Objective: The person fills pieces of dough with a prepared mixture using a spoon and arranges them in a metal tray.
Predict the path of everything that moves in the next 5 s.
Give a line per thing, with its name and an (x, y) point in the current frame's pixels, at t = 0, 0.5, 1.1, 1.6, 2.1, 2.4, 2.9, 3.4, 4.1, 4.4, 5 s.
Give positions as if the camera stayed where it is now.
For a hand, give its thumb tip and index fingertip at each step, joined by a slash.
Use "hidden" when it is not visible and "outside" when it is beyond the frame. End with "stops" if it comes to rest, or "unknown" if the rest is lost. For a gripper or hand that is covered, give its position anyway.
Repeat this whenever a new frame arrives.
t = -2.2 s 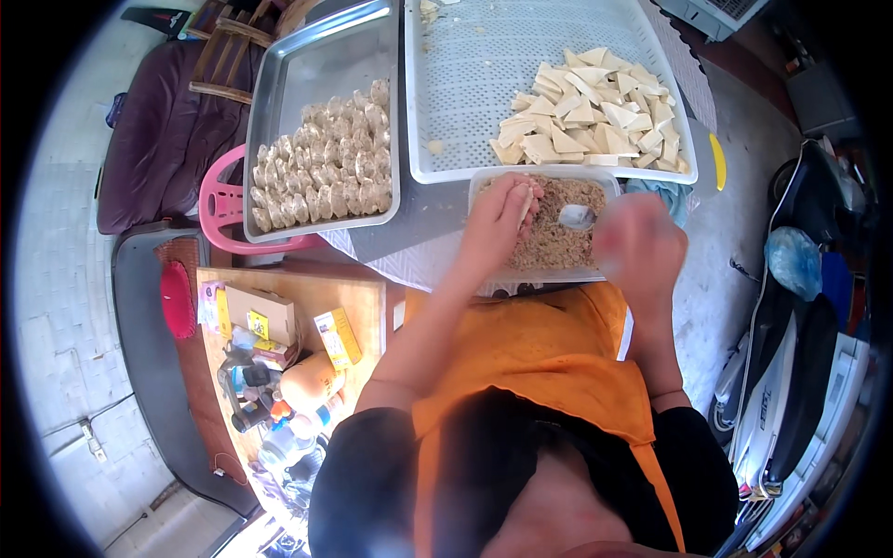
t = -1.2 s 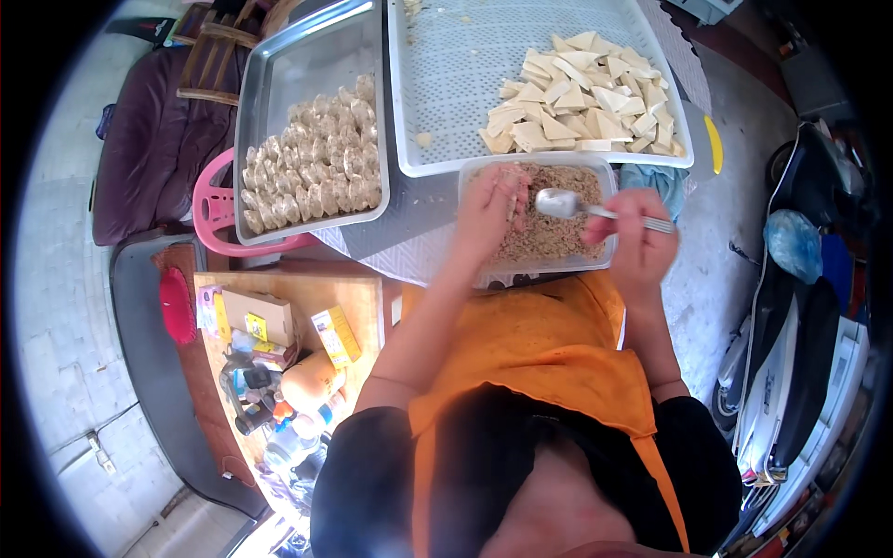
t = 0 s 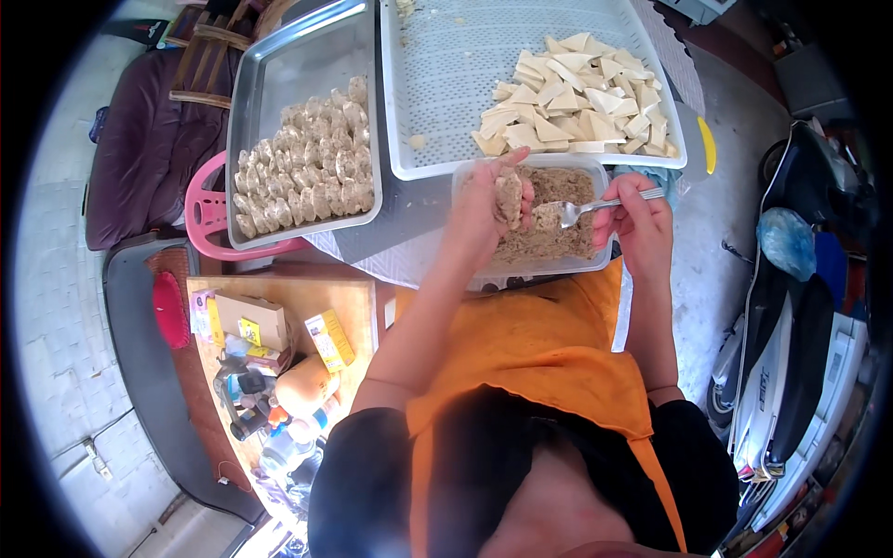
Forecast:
metal spoon: (597, 205) (615, 200) (572, 214) (574, 215) (576, 216) (595, 202) (541, 223) (602, 204) (584, 212) (579, 218) (569, 217)
triangular dough piece: (508, 198) (506, 215) (515, 209) (521, 213) (520, 201) (516, 198) (505, 218) (516, 206) (515, 217) (532, 208) (525, 202)
left hand: (481, 157)/(529, 161) (524, 191)/(528, 199) (518, 186)/(526, 213) (517, 181)/(521, 221) (526, 184)/(537, 177) (529, 199)/(533, 178) (497, 174)/(506, 210) (484, 161)/(533, 173) (520, 185)/(527, 204) (534, 191)/(536, 225) (525, 184)/(530, 226)
right hand: (625, 185)/(607, 195) (637, 189)/(622, 200) (578, 205)/(572, 214) (572, 206)/(571, 216) (596, 202)/(580, 210) (626, 189)/(610, 197) (533, 220)/(531, 228) (636, 185)/(618, 195) (603, 198)/(595, 208) (576, 208)/(574, 215) (576, 208)/(575, 215)

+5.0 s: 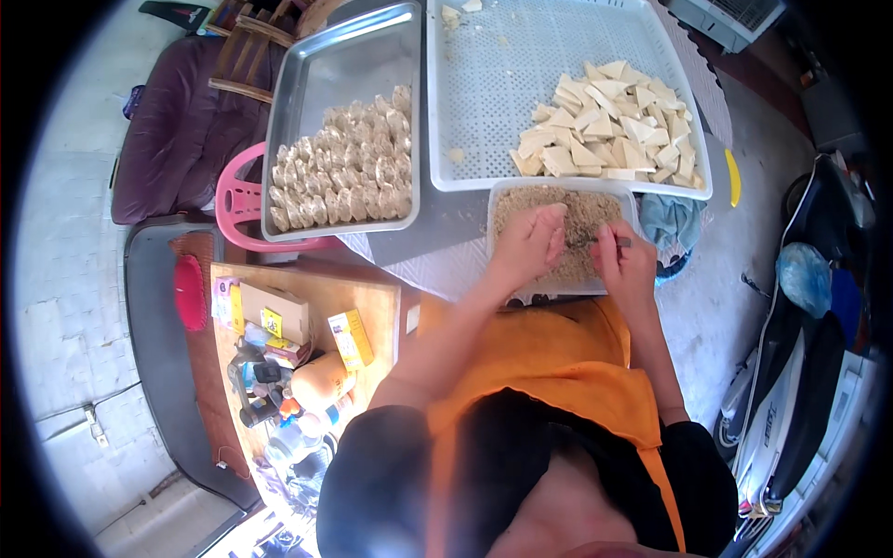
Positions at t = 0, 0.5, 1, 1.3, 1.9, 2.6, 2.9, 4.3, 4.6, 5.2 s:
metal spoon: (596, 240) (599, 240) (596, 238) (593, 241) (628, 228) (597, 239) stops
triangular dough piece: (555, 223) (543, 224) (548, 237) (538, 227) (546, 215) (539, 226) (544, 234) (534, 240) (507, 198) (317, 115)
left hand: (556, 206)/(558, 247) (535, 195)/(555, 235) (550, 202)/(571, 220) (532, 199)/(547, 225) (560, 225)/(564, 204) (540, 201)/(547, 225) (545, 194)/(556, 221) (537, 203)/(553, 221) (509, 175)/(514, 203) (322, 108)/(322, 100)
right hand: (603, 232)/(601, 238) (601, 231)/(600, 238) (599, 231)/(599, 238) (602, 233)/(600, 240) (657, 220)/(641, 225) (608, 229)/(601, 238) (607, 229)/(601, 237) (622, 225)/(612, 234) (603, 233)/(597, 241) (612, 233)/(607, 238)

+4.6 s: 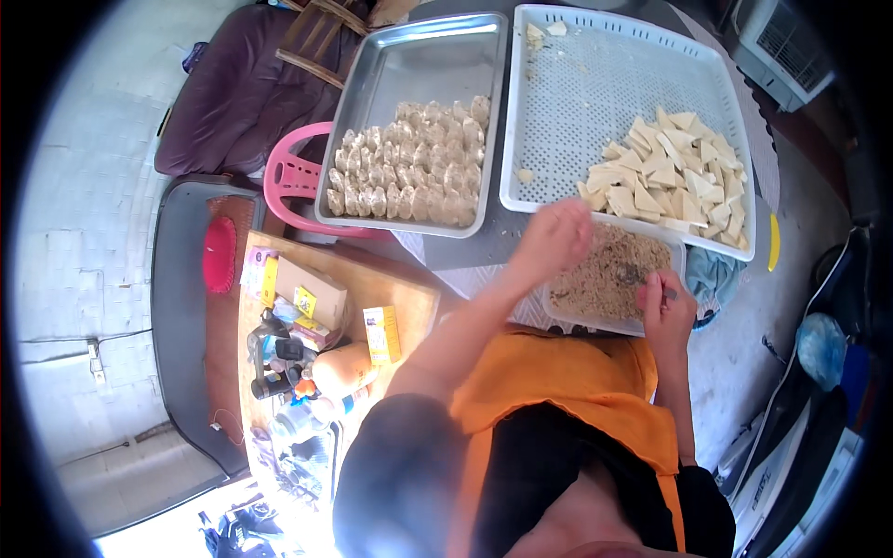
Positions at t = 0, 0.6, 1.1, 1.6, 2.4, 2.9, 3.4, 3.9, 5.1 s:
metal spoon: (649, 283) (651, 281) (652, 282) (654, 282) (627, 276) (592, 294) (626, 286) (641, 288) (655, 263)
triangular dough piece: (575, 227) (390, 104) (389, 118) hidden hidden hidden hidden hidden hidden
triangular dough piece: hidden hidden hidden (606, 167) (559, 184) (567, 195) (558, 221) (567, 232) (590, 238)
left hand: (581, 206)/(581, 234) (397, 99)/(397, 91) (392, 104)/(399, 98) (599, 168)/(592, 162) (556, 173)/(570, 168) (567, 204)/(570, 184) (563, 222)/(575, 193) (572, 235)/(582, 197) (595, 254)/(611, 227)
right hand: (654, 278)/(647, 284) (662, 279)/(656, 284) (660, 279)/(656, 285) (652, 279)/(651, 283) (622, 276)/(621, 270) (600, 299)/(597, 295) (614, 283)/(612, 279) (643, 287)/(638, 285) (652, 260)/(643, 261)

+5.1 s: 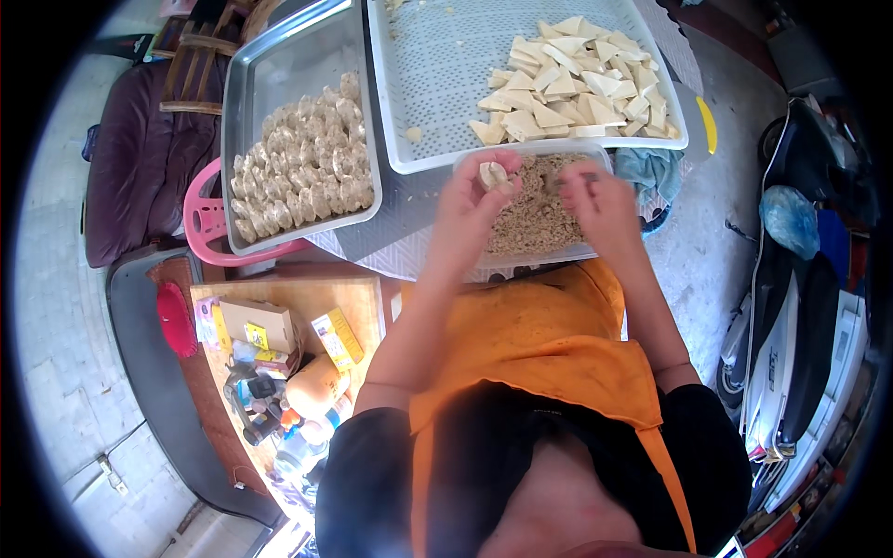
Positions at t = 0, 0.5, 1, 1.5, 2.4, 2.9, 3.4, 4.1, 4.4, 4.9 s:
metal spoon: (575, 179) (587, 188) (561, 192) (567, 202) (628, 185) (598, 182) (569, 199) (581, 197) (600, 192) (598, 184)
triangular dough piece: (493, 176) (505, 183) (528, 199) (518, 193) (520, 201) (508, 203) (512, 212) (513, 208) (507, 201) (509, 200)
left hand: (503, 190)/(513, 156) (504, 197)/(520, 163) (533, 192)/(545, 187) (514, 176)/(526, 171) (522, 183)/(536, 186) (486, 164)/(525, 178) (509, 171)/(524, 215) (513, 167)/(531, 183) (506, 167)/(509, 204) (497, 161)/(519, 181)
right hand: (570, 177)/(562, 181) (612, 174)/(592, 180) (556, 187)/(553, 188) (568, 191)/(564, 209) (651, 176)/(636, 183) (612, 180)/(604, 181) (581, 195)/(577, 196) (598, 188)/(585, 190) (628, 186)/(612, 186) (639, 180)/(621, 179)

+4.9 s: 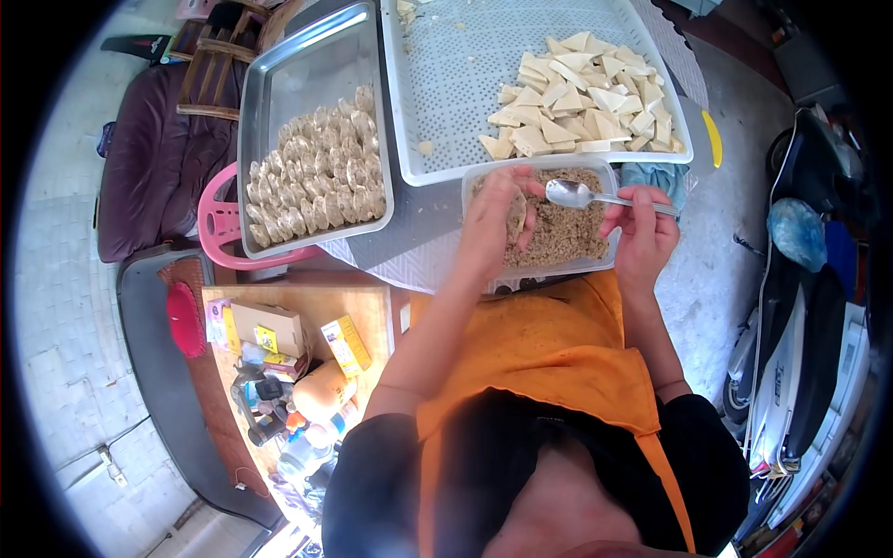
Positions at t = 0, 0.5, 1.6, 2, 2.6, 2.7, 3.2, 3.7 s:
metal spoon: (603, 198) (563, 204) (575, 216) (581, 216) (575, 218) (570, 216) stops
triangular dough piece: (516, 213) (520, 221) (307, 120) (278, 144) hidden hidden hidden hidden
triangular dough piece: hidden hidden hidden hidden hidden hidden (522, 90) (456, 151)
left hand: (505, 175)/(526, 195) (498, 177)/(532, 189) (307, 100)/(309, 96) (279, 126)/(279, 127) (272, 108)/(275, 120) (291, 93)/(292, 100) (513, 102)/(519, 91) (466, 144)/(470, 127)
right hand: (643, 194)/(625, 194) (586, 197)/(573, 199) (591, 206)/(585, 212) (594, 208)/(588, 215) (589, 211)/(583, 214) (585, 211)/(580, 214) (584, 210)/(579, 213) (590, 204)/(583, 208)

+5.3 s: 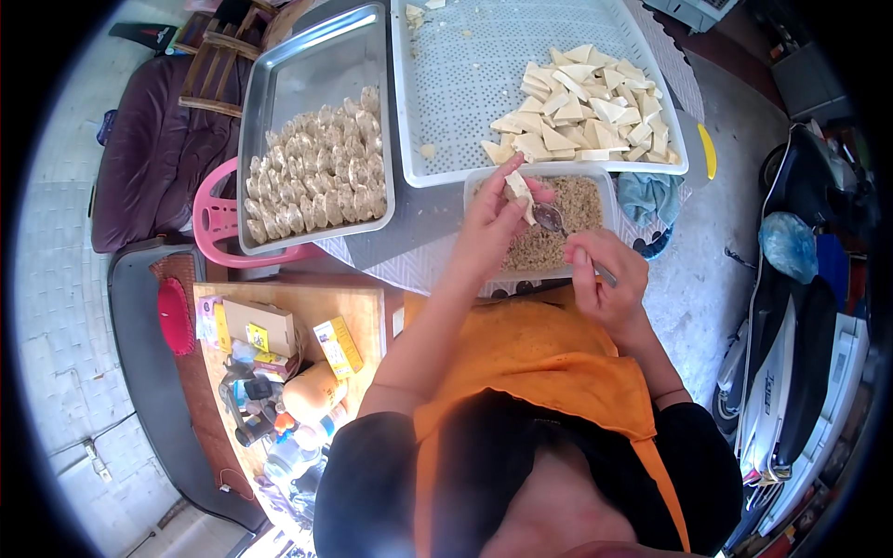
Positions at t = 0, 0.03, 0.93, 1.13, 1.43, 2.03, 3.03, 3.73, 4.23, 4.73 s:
metal spoon: (575, 244) (575, 244) (554, 215) (576, 209) (576, 220) (612, 209) (573, 212) (579, 213) (578, 215) (605, 205)
triangular dough piece: (520, 194) (521, 194) (496, 199) (507, 199) (531, 213) (519, 214) (522, 219) (542, 215) (532, 223) (528, 230)
left hand: (525, 206)/(525, 162) (524, 206)/(525, 161) (497, 207)/(509, 174) (504, 209)/(522, 179) (530, 213)/(543, 193) (514, 191)/(532, 187) (505, 183)/(539, 195) (541, 200)/(541, 242) (531, 185)/(553, 199) (530, 196)/(549, 210)
right hand: (578, 250)/(575, 240) (578, 251)/(575, 241) (562, 207)/(547, 215) (596, 201)/(578, 204) (580, 214)/(576, 210) (629, 198)/(618, 206) (600, 202)/(583, 207) (593, 205)/(584, 209) (593, 206)/(583, 209) (629, 200)/(614, 199)

